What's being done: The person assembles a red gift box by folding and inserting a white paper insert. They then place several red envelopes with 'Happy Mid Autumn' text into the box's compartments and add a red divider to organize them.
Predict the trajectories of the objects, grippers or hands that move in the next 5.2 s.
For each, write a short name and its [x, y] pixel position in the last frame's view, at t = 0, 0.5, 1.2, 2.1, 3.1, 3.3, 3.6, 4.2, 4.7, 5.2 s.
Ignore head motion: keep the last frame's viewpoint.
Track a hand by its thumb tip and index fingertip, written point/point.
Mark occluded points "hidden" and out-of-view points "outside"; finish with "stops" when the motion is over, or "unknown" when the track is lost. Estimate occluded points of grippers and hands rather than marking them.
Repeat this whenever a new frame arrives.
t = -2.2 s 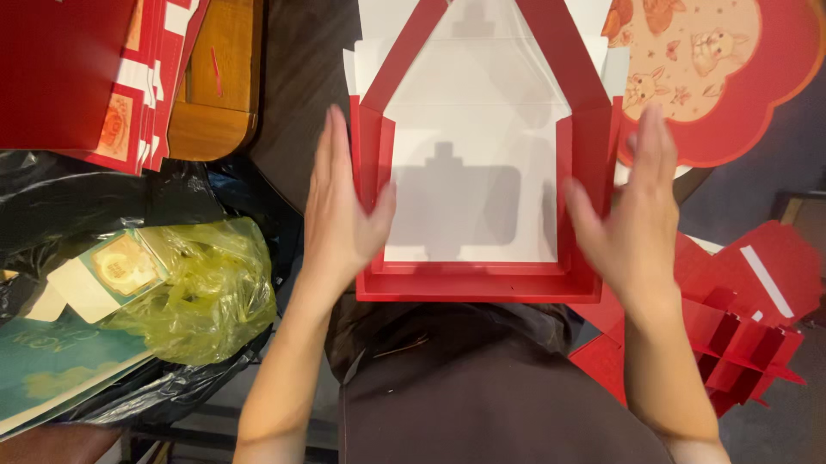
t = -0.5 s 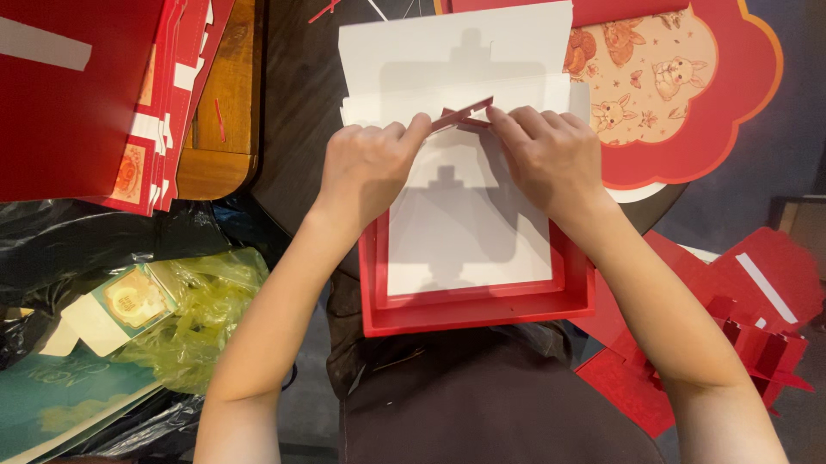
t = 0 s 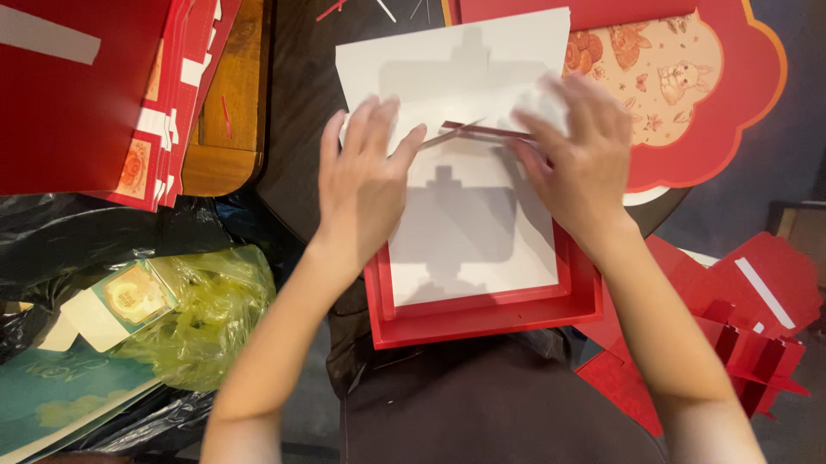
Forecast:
red gift box with white base: [475, 219] [468, 246] [473, 265] [465, 260] [472, 271] [473, 272] [473, 272] [466, 264] [464, 270] [463, 282]
left hand: [390, 159]/[412, 126] [358, 226]/[344, 178] [371, 207]/[340, 193] [379, 196]/[379, 184] [381, 212]/[407, 185] [395, 209]/[411, 187] [387, 212]/[414, 192] [386, 258]/[403, 200] [386, 211]/[416, 184] [404, 222]/[419, 202]
right hand: [526, 146]/[528, 119] [564, 214]/[585, 156] [576, 222]/[590, 200] [569, 183]/[573, 159] [558, 215]/[553, 187] [548, 219]/[552, 184] [545, 218]/[548, 191] [538, 264]/[545, 195] [528, 215]/[517, 178] [522, 219]/[513, 196]

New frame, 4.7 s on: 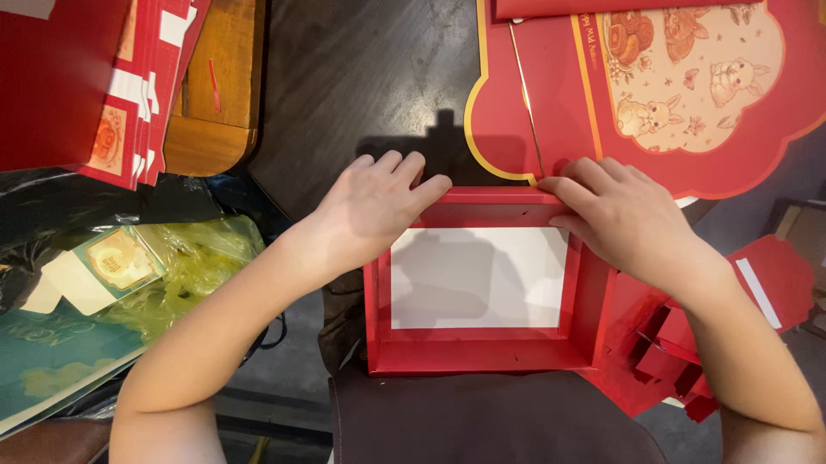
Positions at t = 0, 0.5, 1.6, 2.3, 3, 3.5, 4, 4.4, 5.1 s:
red gift box with white base: [481, 278] [477, 289] [485, 271] [514, 170] [439, 171] [370, 161] stops
left hand: [400, 209]/[436, 182] [418, 221]/[437, 201] [413, 187]/[427, 168] [369, 195]/[323, 120] [381, 310]/[404, 288] [385, 290]/[388, 275] [308, 268]/[301, 247] [323, 276]/[300, 238] [404, 285]/[401, 262]
right hand: [554, 223]/[546, 183] [545, 225]/[538, 201] [583, 198]/[569, 179] [639, 219]/[656, 173] [480, 318]/[472, 272] [446, 272]/[433, 253] [460, 276]/[428, 249] [459, 274]/[433, 251] [464, 281]/[427, 262]

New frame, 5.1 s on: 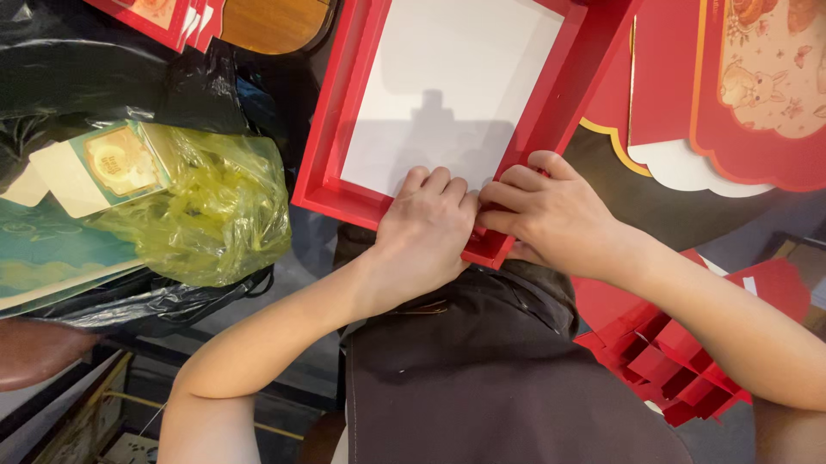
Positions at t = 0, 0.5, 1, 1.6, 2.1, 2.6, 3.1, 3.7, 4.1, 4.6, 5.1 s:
red gift box with white base: [454, 101] [449, 100] [451, 95] [479, 122] [478, 125] [487, 136] [507, 139] [511, 141] [509, 139] [507, 144] [509, 131]
left hand: [456, 244]/[459, 218] [460, 236]/[464, 221] [447, 248]/[449, 238] [439, 244]/[447, 224] [500, 244]/[510, 235] [492, 261]/[497, 258] [490, 259]/[498, 254] [496, 252]/[513, 239] [496, 254]/[514, 245] [534, 292]/[531, 252] [377, 178]/[328, 126]
right hand: [520, 250]/[488, 222] [515, 232]/[489, 221] [543, 195]/[500, 157] [554, 241]/[542, 213] [555, 260]/[552, 229] [622, 129]/[606, 112] [585, 238]/[543, 215] [562, 254]/[542, 238] [566, 260]/[547, 253] [558, 321]/[558, 254] [574, 286]/[602, 235]

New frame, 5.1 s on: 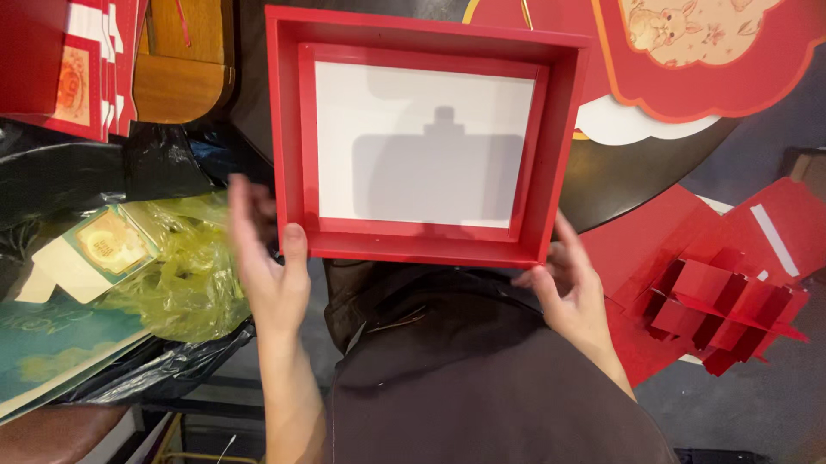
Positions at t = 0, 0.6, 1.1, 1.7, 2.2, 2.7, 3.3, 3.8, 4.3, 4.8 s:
red gift box with white base: [423, 139] [481, 97] [435, 110] [500, 144] [451, 122] stops
red 'Happy Mid Autumn' printed card sheet: [75, 71] [75, 71] [75, 71] [75, 71] [75, 71] [75, 71] [96, 79] [82, 69] [120, 176] [109, 237]
left hand: [296, 218]/[244, 180] [407, 246]/[370, 226] [369, 223]/[348, 186] [379, 138]/[361, 90] outside [104, 186]/[85, 169] [99, 176]/[94, 167] [110, 163]/[96, 140] [253, 236]/[243, 232] [189, 357]/[147, 413]
right hand: [533, 272]/[553, 214] [572, 243]/[600, 200] [494, 299]/[541, 210] [614, 162]/[655, 93] [500, 206]/[494, 153] [126, 109]/[34, 94] [111, 58]/outside [128, 53]/outside [95, 65]/outside outside

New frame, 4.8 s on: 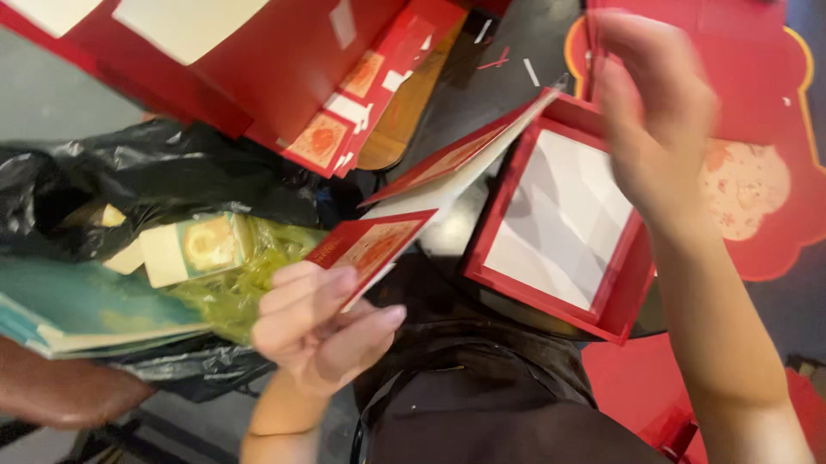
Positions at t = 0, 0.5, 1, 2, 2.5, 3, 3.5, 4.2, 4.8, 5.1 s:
red 'Happy Mid Autumn' printed card sheet: [419, 200] [591, 246] [610, 233] [594, 165] [542, 194] [593, 219] [630, 278] [609, 264] [616, 255] [633, 273]
left hand: [390, 301]/[392, 315] [567, 321]/[580, 279] [510, 158]/[538, 147] [396, 170]/[377, 110] [438, 175]/[428, 105] [549, 133]/[595, 53] [615, 248]/[662, 176] [599, 206]/[615, 154] [643, 227]/[702, 213] [610, 188]/[669, 165]
right hand: [602, 76]/[604, 34] [611, 315]/[618, 280] [648, 333]/[639, 319] [749, 238]/[751, 244] [658, 339]/[660, 289] [631, 223]/[627, 196] [642, 220]/[640, 196] [647, 224]/[651, 189] [719, 227]/[681, 209] [706, 229]/[662, 235]

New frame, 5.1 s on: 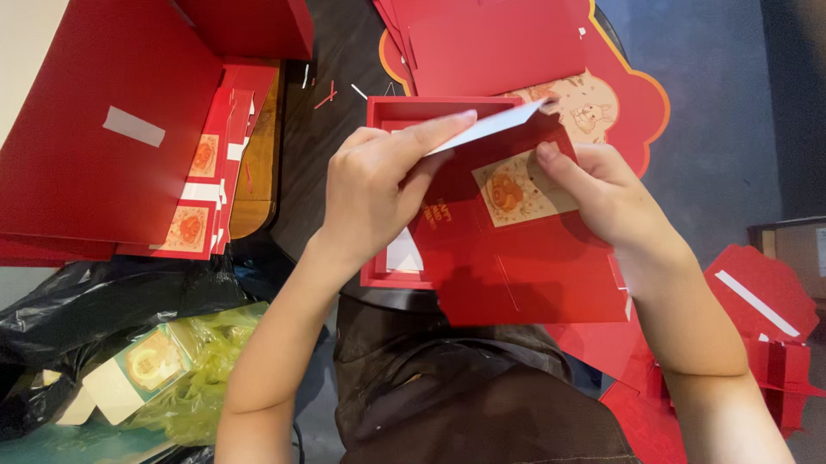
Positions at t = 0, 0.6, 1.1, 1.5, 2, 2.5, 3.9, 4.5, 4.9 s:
red 'Happy Mid Autumn' printed card sheet: [516, 219] [495, 223] [570, 262] [556, 272] [530, 255] [489, 207] [484, 171] [534, 174] [581, 188]
left hand: [433, 162]/[459, 125] [481, 188]/[512, 158] [518, 240]/[517, 204] [567, 241]/[529, 222] [488, 208]/[450, 215] [396, 137]/[385, 170] [527, 251]/[493, 172] [587, 310]/[541, 198] [572, 317]/[539, 190]
right hand: [551, 155]/[527, 174] [585, 169]/[534, 141] [648, 252]/[631, 208] [596, 221]/[594, 203] [564, 175]/[556, 177] [642, 213]/[581, 129] [599, 245]/[570, 181] [630, 237]/[582, 174] [598, 254]/[565, 200]

